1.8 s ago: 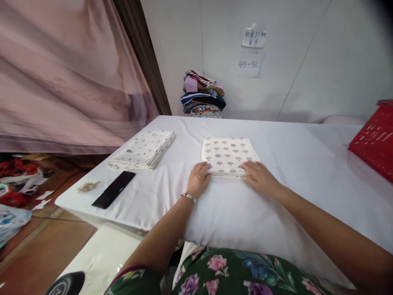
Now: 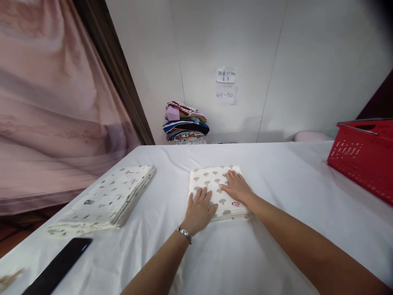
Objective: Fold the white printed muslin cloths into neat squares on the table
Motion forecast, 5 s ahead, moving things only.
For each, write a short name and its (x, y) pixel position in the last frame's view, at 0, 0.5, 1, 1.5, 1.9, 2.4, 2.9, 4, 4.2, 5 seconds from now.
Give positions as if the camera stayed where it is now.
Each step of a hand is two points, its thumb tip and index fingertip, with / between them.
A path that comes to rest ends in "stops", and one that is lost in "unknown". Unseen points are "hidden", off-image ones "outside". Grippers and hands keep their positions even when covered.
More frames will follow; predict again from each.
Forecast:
left hand: (215, 202)/(213, 191) (215, 190)/(209, 179) stops
right hand: (221, 185)/(227, 173) (237, 170)/(237, 171) (240, 172)/(243, 173) (237, 168)/(242, 170) (241, 167)/(242, 171) (238, 168)/(240, 168) (227, 188)/(230, 176) (227, 182)/(226, 171) (224, 177)/(226, 168) (226, 176)/(229, 172)

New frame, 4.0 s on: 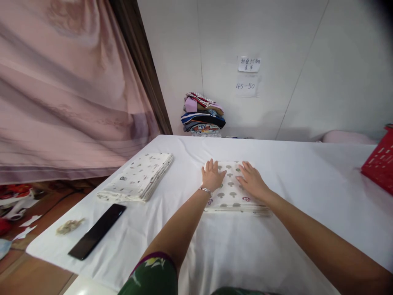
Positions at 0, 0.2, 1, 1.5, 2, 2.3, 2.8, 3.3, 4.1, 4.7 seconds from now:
white muslin cloth with tree print: (232, 185) (234, 186) (235, 187) (236, 186) (233, 184) (233, 191) (231, 197) (233, 193) stops
left hand: (225, 172)/(217, 163) (228, 173)/(221, 165) (211, 183)/(206, 179) (209, 169)/(204, 163) (213, 182)/(204, 170) (202, 189)/(200, 186) (198, 207)/(200, 207) (200, 207)/(199, 209) (197, 199)/(201, 205) (207, 205)/(204, 213)
right hand: (239, 177)/(239, 166) (236, 171)/(239, 163) (238, 171)/(242, 167) (254, 186)/(258, 188) (252, 196)/(256, 198) (253, 206)/(256, 211) (246, 213)/(244, 210) (206, 205)/(205, 208) (205, 202)/(205, 203) (209, 198)/(209, 200)

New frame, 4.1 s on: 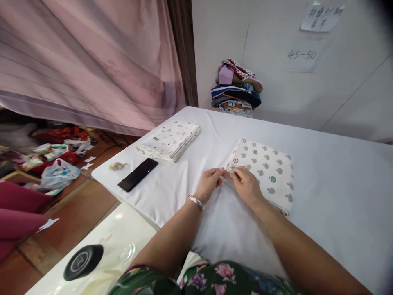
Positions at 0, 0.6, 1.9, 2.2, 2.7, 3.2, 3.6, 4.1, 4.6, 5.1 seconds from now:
left hand: (223, 169)/(225, 175) (231, 178)/(226, 184) (226, 170)/(226, 175) (226, 173)/(226, 174) (226, 170)/(226, 175) (226, 172)/(220, 172) (226, 173)/(223, 176) (226, 171)/(224, 170) (222, 175)/(225, 169) (229, 181)/(235, 174)
right hand: (231, 174)/(230, 175) (236, 171)/(235, 173) (231, 175)/(228, 174) (235, 171)/(230, 170) (230, 182)/(223, 176) (284, 192)/(285, 182) (283, 188)/(291, 179) (276, 180)/(289, 171) (282, 181)/(294, 171) (262, 159)/(265, 148)

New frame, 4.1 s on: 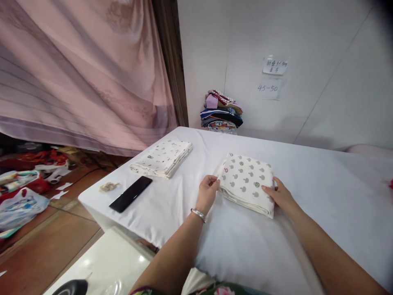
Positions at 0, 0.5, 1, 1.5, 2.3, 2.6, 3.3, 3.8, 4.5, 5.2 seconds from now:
white muslin cloth with tree print: (246, 181) (247, 182) (248, 180) (248, 181) (248, 179) (250, 179) (244, 174) (243, 173) (241, 174) (240, 174)
left hand: (218, 181)/(217, 180) (216, 185)/(218, 180) (222, 190)/(227, 184) (223, 184)/(229, 184) (221, 184)/(212, 173) (224, 186)/(223, 185) (221, 188)/(230, 186) (219, 197)/(230, 187) (218, 177)/(215, 181) (219, 168)/(215, 173)
right hand: (263, 186)/(272, 178) (267, 186)/(276, 177) (248, 168)/(250, 159) (257, 165)/(260, 161) (238, 155)/(232, 150) (258, 156)/(249, 151) (273, 190)/(265, 186) (262, 201)/(254, 187) (256, 191)/(251, 181) (254, 188)/(249, 180)

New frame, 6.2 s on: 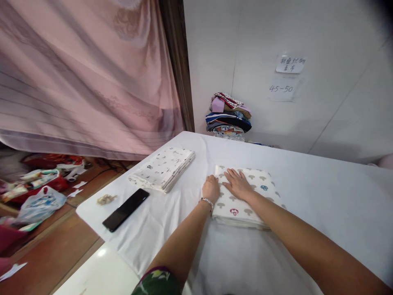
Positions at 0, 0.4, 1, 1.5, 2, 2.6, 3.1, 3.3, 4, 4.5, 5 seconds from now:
white muslin cloth with tree print: (246, 193) (246, 195) (248, 195) (253, 213) (253, 221) (255, 224) (257, 222) (256, 222) (282, 205) stops
left hand: (216, 178)/(216, 180) (230, 186)/(224, 177) (229, 186)/(224, 176) (229, 190)/(222, 180) (232, 191)/(224, 187) (248, 211)/(238, 192) (221, 201)/(210, 189) (222, 199)/(210, 187) (239, 204)/(240, 194) (254, 210)/(258, 209) (252, 210)/(259, 210)
right hand: (224, 183)/(224, 173) (225, 183)/(223, 173) (266, 187)/(269, 178) (298, 228)/(299, 210) (270, 203)/(269, 191) (260, 212)/(257, 193) (278, 210)/(280, 196) (275, 212)/(279, 196) (276, 226)/(270, 218) (284, 232)/(277, 227) (281, 233)/(274, 227)

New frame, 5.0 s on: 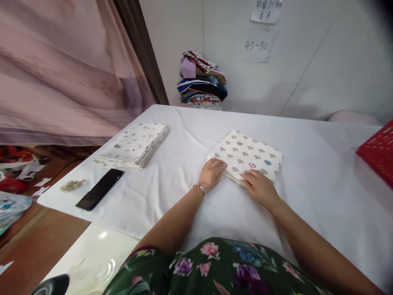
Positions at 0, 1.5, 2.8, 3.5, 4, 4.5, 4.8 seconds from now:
left hand: (222, 169)/(228, 167) (232, 174)/(231, 174) (220, 168)/(219, 168) (215, 167)/(215, 165) (215, 167)/(214, 166) (217, 164)/(215, 167) (215, 161)/(212, 170)
right hand: (244, 180)/(240, 178) (247, 175)/(245, 176) (225, 165)/(224, 163) (219, 162)/(216, 161) (216, 158)/(212, 158) (220, 158)/(214, 157) (227, 150)/(227, 142)

